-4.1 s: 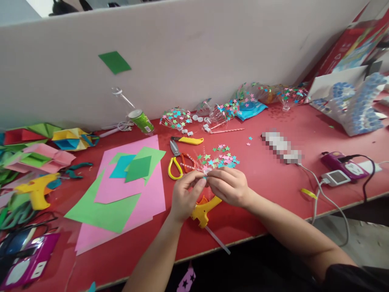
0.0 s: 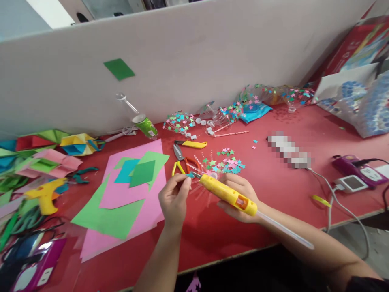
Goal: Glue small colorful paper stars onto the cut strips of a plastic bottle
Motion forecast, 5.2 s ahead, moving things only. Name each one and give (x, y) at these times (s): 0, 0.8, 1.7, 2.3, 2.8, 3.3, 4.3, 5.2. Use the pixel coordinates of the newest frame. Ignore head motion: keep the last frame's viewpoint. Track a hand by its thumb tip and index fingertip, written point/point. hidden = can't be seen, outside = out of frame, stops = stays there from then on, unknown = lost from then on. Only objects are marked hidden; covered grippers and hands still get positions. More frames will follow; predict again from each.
yellow hot glue gun with long glue stick: (230, 195) (224, 190) (225, 190) (226, 190) (226, 190) (224, 188) (201, 222) (207, 220)
small blue paper star: (191, 175) (190, 174) (191, 174) (191, 173) (192, 173) (190, 172) (175, 170) (207, 182)
left hand: (188, 179)/(190, 181) (189, 177)/(191, 179) (189, 177)/(192, 179) (189, 177)/(192, 178) (189, 177)/(192, 178) (189, 177)/(192, 178) (174, 174)/(175, 175) (205, 185)/(205, 188)
right hand: (218, 203)/(223, 204) (215, 195)/(221, 202) (215, 195)/(225, 202) unknown

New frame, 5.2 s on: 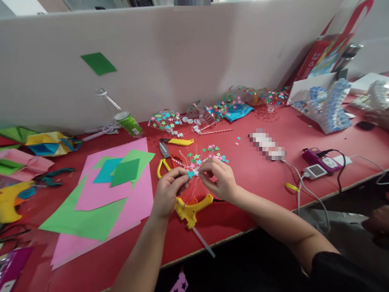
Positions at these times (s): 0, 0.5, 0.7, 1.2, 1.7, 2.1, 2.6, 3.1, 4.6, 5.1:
small blue paper star: (190, 174) (192, 176) (190, 172) hidden hidden hidden hidden hidden (199, 172) (200, 172)
left hand: (188, 176)/(188, 179) (189, 176)/(189, 182) (190, 173)/(192, 175) (194, 173)/(199, 171) (195, 173)/(200, 167) (194, 173)/(202, 167) (194, 173)/(202, 168) (198, 174)/(201, 172) (199, 170)/(199, 173) (199, 170)/(198, 173)
right hand: (201, 173)/(198, 175) (199, 178)/(194, 180) (207, 164)/(206, 168) (206, 163)/(207, 166) (204, 167)/(204, 169) (205, 170)/(204, 172) stops

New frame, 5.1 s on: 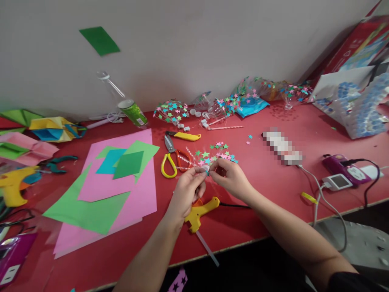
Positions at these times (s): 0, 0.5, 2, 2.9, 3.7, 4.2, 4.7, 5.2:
clear plastic bottle top cut into strips: (205, 169) (205, 169) (202, 170) (201, 170) (199, 172) stops
small blue paper star: (208, 173) (208, 174) (204, 173) (199, 169) (196, 172) (196, 173) (197, 171) (198, 168)
left hand: (207, 171)/(206, 174) (207, 174)/(208, 173) (205, 176)/(204, 173) (196, 181)/(197, 172) (191, 173)/(190, 172) (193, 172)/(189, 173) (188, 165)/(187, 177) (147, 162)/(153, 175)
right hand: (212, 173)/(212, 175) (209, 171)/(211, 174) (208, 171)/(210, 175) (208, 170)/(205, 172) (208, 174)/(203, 173) (201, 178)/(195, 170) stops

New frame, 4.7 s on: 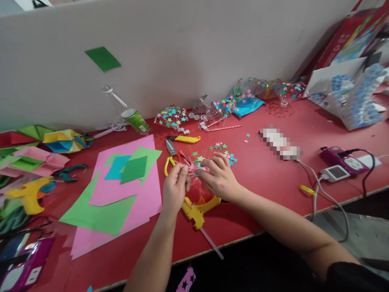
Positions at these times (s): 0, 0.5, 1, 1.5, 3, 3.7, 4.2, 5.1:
left hand: (189, 166)/(188, 177) (151, 165)/(157, 176) (158, 161)/(163, 172) (168, 161)/(164, 165) (163, 160)/(163, 167) (154, 161)/(151, 163) (186, 176)/(189, 175) (179, 164)/(182, 167)
right hand: (201, 174)/(196, 173) (201, 175)/(196, 172) (225, 149)/(221, 146) (230, 159)/(228, 159) (230, 158)/(228, 158) (228, 149)/(224, 150) (216, 163)/(212, 165) (206, 191)/(210, 192)

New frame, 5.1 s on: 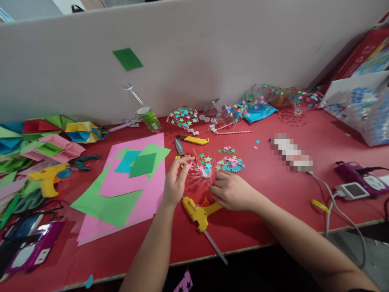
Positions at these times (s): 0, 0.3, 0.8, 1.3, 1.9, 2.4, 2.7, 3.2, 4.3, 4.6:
left hand: (188, 164)/(190, 167) (187, 165)/(189, 167) (180, 166)/(180, 170) (198, 177)/(200, 182) (197, 178)/(198, 183) (200, 175)/(201, 181) (202, 176)/(203, 180) (201, 175)/(203, 179) (198, 174)/(200, 176) (198, 174)/(200, 177)
right hand: (212, 194)/(215, 196) (219, 182)/(220, 185) (226, 171)/(219, 171) (212, 177)/(209, 175) (209, 175)/(208, 172) (210, 175)/(207, 172) (210, 176)/(208, 171) (210, 174)/(210, 173) (210, 175)/(210, 174) (214, 175)/(213, 173)

